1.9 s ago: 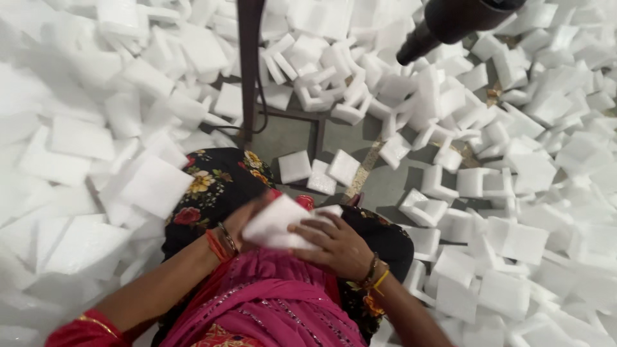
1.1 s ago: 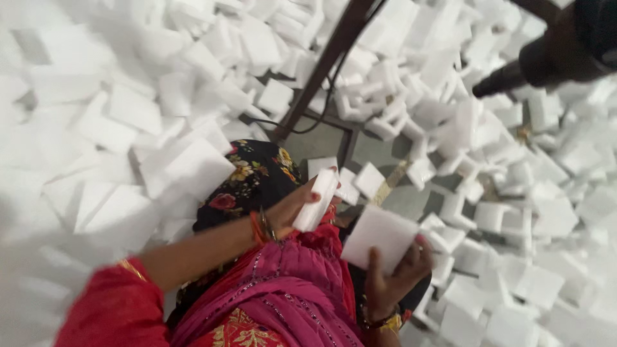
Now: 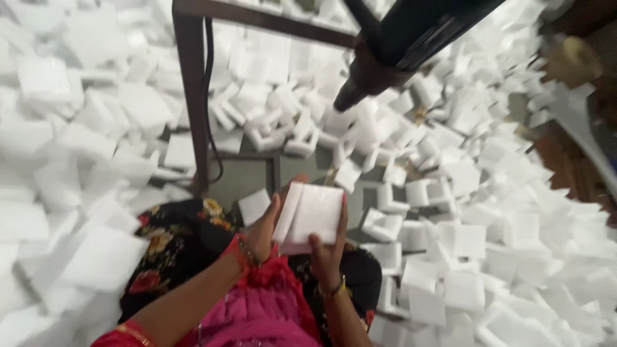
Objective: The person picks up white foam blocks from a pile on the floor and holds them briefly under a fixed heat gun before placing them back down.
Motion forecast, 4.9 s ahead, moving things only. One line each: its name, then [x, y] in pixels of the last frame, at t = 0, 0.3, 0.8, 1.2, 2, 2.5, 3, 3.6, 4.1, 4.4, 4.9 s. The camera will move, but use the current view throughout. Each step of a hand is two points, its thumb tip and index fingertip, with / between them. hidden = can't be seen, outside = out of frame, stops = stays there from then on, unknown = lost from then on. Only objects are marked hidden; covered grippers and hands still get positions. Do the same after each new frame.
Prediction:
flat white foam square: [287, 212] [320, 123] [312, 167] [278, 245] [245, 253] [243, 248] [246, 249] [250, 246] [279, 225] [315, 129] [322, 153]
L-shaped white foam piece: [317, 216] [343, 141] [341, 170] [304, 247] [263, 253] [261, 248] [264, 249] [270, 246] [308, 223] [345, 135] [347, 155]
left hand: [277, 192]/[301, 179] [306, 90]/[331, 81] [301, 145]/[314, 123] [284, 262]/[277, 211] [257, 237]/[247, 228] [255, 234]/[257, 233] [260, 232]/[253, 228] [263, 239]/[251, 212] [265, 203]/[287, 192] [293, 105]/[317, 105] [319, 129]/[322, 106]
right hand: [311, 230]/[344, 195] [356, 125]/[362, 105] [332, 182]/[371, 148] [297, 264]/[330, 222] [260, 267]/[279, 235] [265, 255]/[275, 232] [268, 255]/[279, 232] [256, 267]/[286, 224] [294, 237]/[333, 205] [340, 140]/[359, 117] [340, 163]/[373, 136]

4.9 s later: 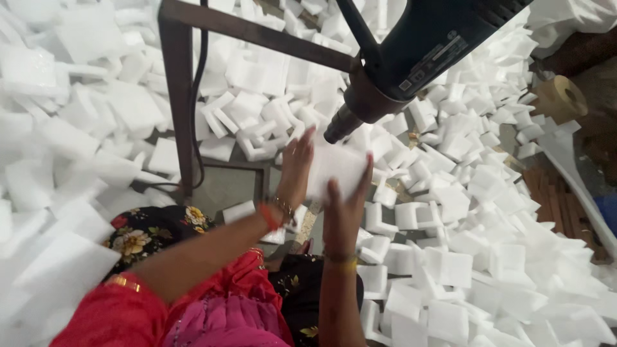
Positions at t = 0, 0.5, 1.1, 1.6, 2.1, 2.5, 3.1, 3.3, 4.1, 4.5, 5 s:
flat white foam square: [314, 169] [264, 268] [268, 282] hidden hidden hidden hidden hidden hidden hidden hidden
L-shaped white foam piece: [339, 173] [289, 271] [288, 267] hidden hidden hidden hidden hidden hidden hidden hidden
flat white foam square: [238, 213] [238, 213] [238, 213] [238, 213] [238, 213] [242, 213] [234, 268] [232, 257] [232, 250] [205, 224] [229, 235]
L-shaped white foam piece: [337, 191] [337, 191] [337, 191] [337, 191] [337, 191] [298, 240] [235, 290] [244, 290] [278, 257] [244, 262] [238, 276]
left hand: [313, 145]/[318, 122] [276, 278]/[272, 240] [235, 264]/[246, 269] [230, 252]/[240, 260] [229, 259]/[228, 253] [242, 226]/[237, 205] [238, 281]/[246, 265] [231, 275]/[233, 255] [224, 270]/[239, 242] [211, 244]/[208, 231] [224, 251]/[226, 240]
right hand: [331, 181]/[367, 156] [272, 298]/[313, 273] [312, 278]/[316, 273] [374, 211]/[371, 201] [337, 204]/[347, 197] [311, 270]/[320, 256] [273, 279]/[273, 262] [280, 279]/[280, 259] [308, 268]/[275, 256] [264, 289]/[278, 262] [236, 290]/[245, 266]

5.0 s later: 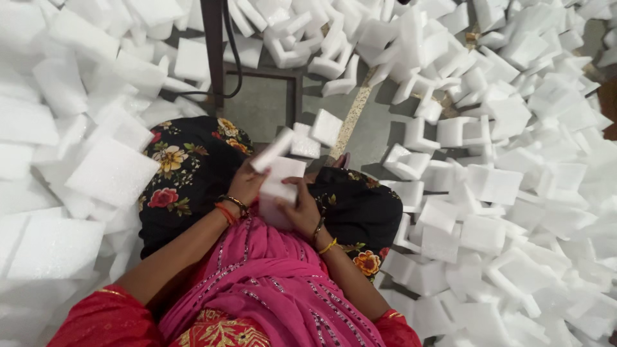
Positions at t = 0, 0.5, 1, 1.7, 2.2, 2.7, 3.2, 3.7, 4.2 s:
flat white foam square: [273, 150] [278, 185] [285, 193] [304, 183] [368, 24] [372, 41] [329, 177] [281, 191] [295, 191]
L-shaped white foam piece: [282, 191] [306, 209] [321, 201] [333, 191] [387, 65] [401, 74] [350, 190] [316, 198] [326, 191]
left hand: [265, 167]/[265, 157] [268, 201]/[281, 183] [288, 170]/[298, 163] [300, 159]/[316, 141] outside [394, 50]/[394, 8] [334, 170]/[339, 129] [302, 206]/[290, 148] [288, 175]/[302, 143]
right hand: [280, 203]/[288, 182] [299, 218]/[308, 197] [312, 219]/[355, 182] [320, 210]/[364, 176] [403, 53]/[412, 31] [415, 74]/[435, 43] [340, 200]/[382, 164] [304, 236]/[351, 183] [310, 225]/[362, 185]

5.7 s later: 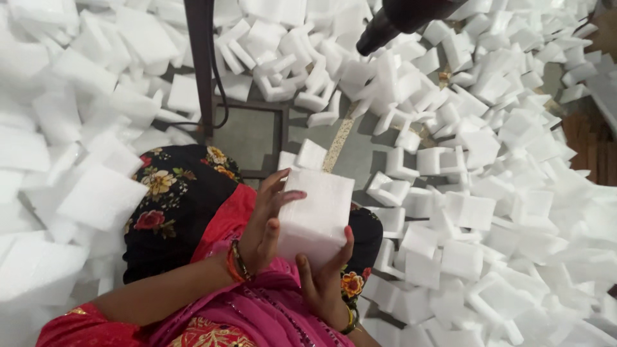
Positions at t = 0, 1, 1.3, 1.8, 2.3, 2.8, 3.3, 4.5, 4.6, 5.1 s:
flat white foam square: [283, 212] [275, 209] [286, 209] [275, 218] [271, 223] [267, 231] [290, 182] [290, 189] [288, 195] [290, 208]
L-shaped white foam piece: [316, 214] [310, 238] [311, 225] [299, 219] [296, 221] [294, 218] [319, 211] [318, 212] [316, 217] [312, 230]
left hand: [276, 220]/[301, 191] [280, 255]/[268, 175] [289, 255]/[273, 177] [287, 254]/[276, 181] [283, 254]/[279, 189] [277, 263]/[271, 201] [298, 212]/[289, 152] [294, 217]/[290, 163] [300, 228]/[285, 165] [318, 259]/[311, 196]
right hand: [304, 256]/[349, 227] [302, 247]/[323, 232] [299, 255]/[309, 242] [292, 257]/[299, 237] [288, 249]/[293, 236] [284, 248]/[289, 235] [326, 228]/[341, 200] [311, 224]/[326, 210] [312, 230]/[326, 215] [312, 256]/[319, 238]

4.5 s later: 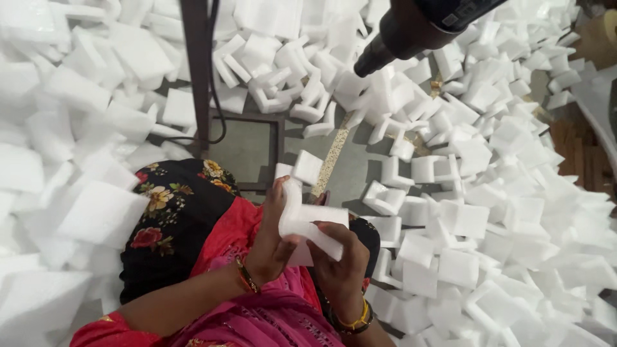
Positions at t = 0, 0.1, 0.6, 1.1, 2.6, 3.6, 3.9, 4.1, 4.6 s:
flat white foam square: [290, 206] [288, 213] [291, 224] [292, 225] hidden hidden hidden hidden hidden
L-shaped white foam piece: [319, 229] [318, 236] [314, 247] [306, 253] hidden hidden hidden hidden hidden
flat white foam square: [284, 172] [284, 172] [284, 172] [284, 172] [284, 172] [267, 226] [273, 240] [281, 238] [275, 240]
flat white foam square: [308, 167] [308, 167] [308, 167] [308, 167] [308, 167] [298, 190] [301, 209] [282, 184] [229, 124]
L-shaped white foam piece: [395, 173] [395, 173] [395, 173] [395, 173] [398, 162] [328, 227] [354, 236] [319, 228] [317, 244]
left hand: [295, 238]/[290, 179] [302, 250]/[285, 182] [321, 276]/[312, 213] [305, 256]/[315, 225] [272, 169]/[269, 153] [256, 239]/[260, 217] [255, 247]/[270, 221] [259, 251]/[276, 227] [254, 207]/[282, 214]
right hand: [312, 241]/[327, 227] [313, 248]/[327, 232] [314, 272]/[321, 253] [304, 271]/[304, 252] [380, 173]/[387, 168] [314, 238]/[348, 216] [323, 242]/[342, 223] [318, 235]/[325, 207] [290, 256]/[313, 230]

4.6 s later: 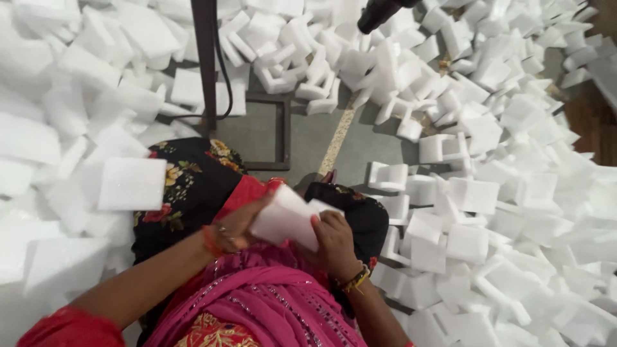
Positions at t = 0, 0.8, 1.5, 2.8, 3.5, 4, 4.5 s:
flat white foam square: [282, 218] [288, 202] [338, 59] [272, 203] [284, 208] [318, 113] [338, 62]
L-shaped white foam piece: [324, 214] [314, 212] [353, 93] [306, 205] [311, 211] [346, 115] [364, 77]
left hand: [262, 187]/[289, 197] [280, 189]/[291, 177] [313, 25]/[345, 31] [287, 245]/[272, 172] [284, 211]/[282, 179] [296, 89]/[330, 90] [334, 29]/[356, 33]
right hand: [296, 236]/[319, 206] [301, 237]/[347, 197] [369, 87]/[372, 70] [302, 249]/[333, 195] [294, 246]/[342, 203] [343, 127]/[365, 105] [377, 72]/[391, 46]

